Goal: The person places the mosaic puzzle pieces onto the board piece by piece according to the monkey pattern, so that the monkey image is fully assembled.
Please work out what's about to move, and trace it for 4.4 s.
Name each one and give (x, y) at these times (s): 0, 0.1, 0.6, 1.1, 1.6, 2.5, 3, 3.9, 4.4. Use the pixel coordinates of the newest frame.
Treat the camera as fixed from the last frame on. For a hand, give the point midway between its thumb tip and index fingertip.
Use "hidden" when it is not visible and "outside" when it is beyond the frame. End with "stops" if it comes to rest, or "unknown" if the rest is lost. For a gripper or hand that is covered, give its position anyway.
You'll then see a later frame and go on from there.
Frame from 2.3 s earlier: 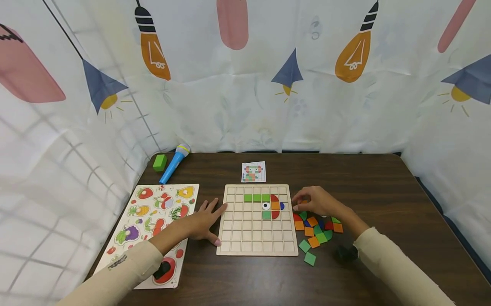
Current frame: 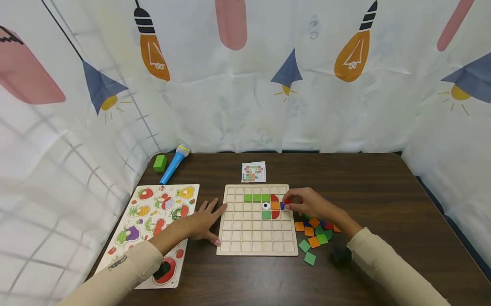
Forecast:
red quarter-circle tile: (288, 201) (281, 199) (250, 197) (240, 196) stops
right hand: (277, 207) (271, 204) (241, 201) (230, 198) (232, 201) (277, 190) (302, 202) (298, 205) (287, 204)

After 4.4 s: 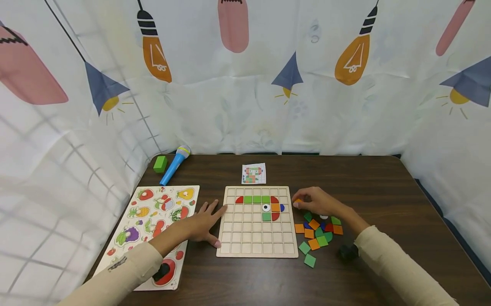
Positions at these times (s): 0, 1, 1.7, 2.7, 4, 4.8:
orange square tile: (297, 202) (251, 207) (238, 206) stops
blue semicircle tile: (325, 204) (325, 204) (325, 204) hidden (325, 203) (305, 198)
right hand: (287, 206) (242, 208) (229, 209) (297, 198) (320, 206) (296, 203)

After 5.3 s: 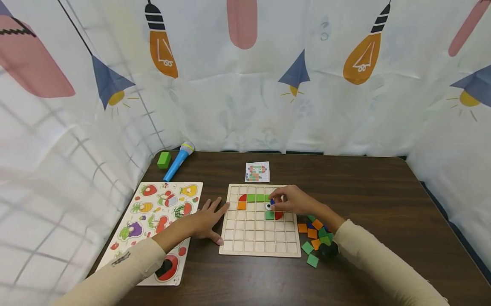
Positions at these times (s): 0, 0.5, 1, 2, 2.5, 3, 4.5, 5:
blue semicircle tile: (272, 201) (245, 203) (236, 205) stops
right hand: (263, 206) (236, 206) (227, 208) (226, 207) (253, 198) (296, 213) (328, 231) (326, 230)

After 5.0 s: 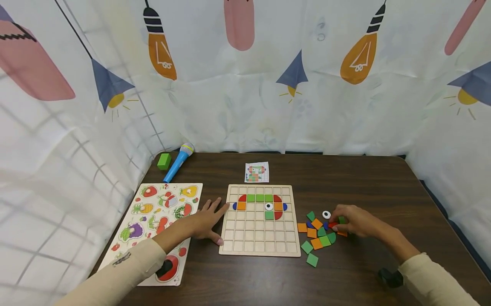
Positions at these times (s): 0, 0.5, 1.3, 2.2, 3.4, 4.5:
red quarter-circle tile: (333, 224) (332, 221) (334, 218) (297, 217) (259, 217) (243, 215)
right hand: (325, 229) (323, 226) (322, 224) (285, 226) (247, 224) (237, 219)

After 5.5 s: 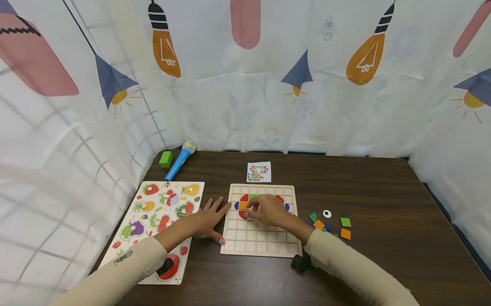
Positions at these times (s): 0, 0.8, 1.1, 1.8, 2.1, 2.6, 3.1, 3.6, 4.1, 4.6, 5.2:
light green square tile: (345, 222) (345, 222) (345, 222) (346, 222) (346, 222) (346, 222) (346, 222) (347, 223) (318, 211) (270, 212) (253, 213)
right hand: (239, 214) (303, 207) (316, 211) (316, 217) (329, 220) (340, 224) (338, 223) (339, 225) (308, 214) (260, 215) (246, 216)

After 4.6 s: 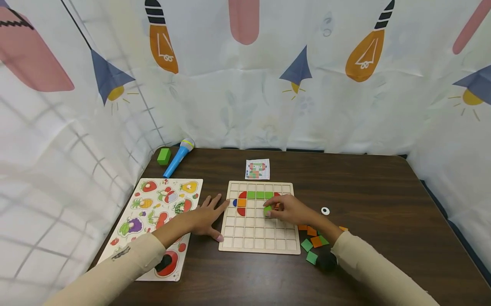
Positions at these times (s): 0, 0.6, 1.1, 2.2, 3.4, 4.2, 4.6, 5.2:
light green square tile: (268, 209) (251, 210) stops
round white eye tile: (325, 211) (325, 211) (325, 211) (325, 210) (321, 209) (277, 205) (260, 204) (251, 202)
right hand: (258, 213) (244, 213) (243, 213) (323, 211) (311, 212) (268, 208) (251, 206) (241, 203)

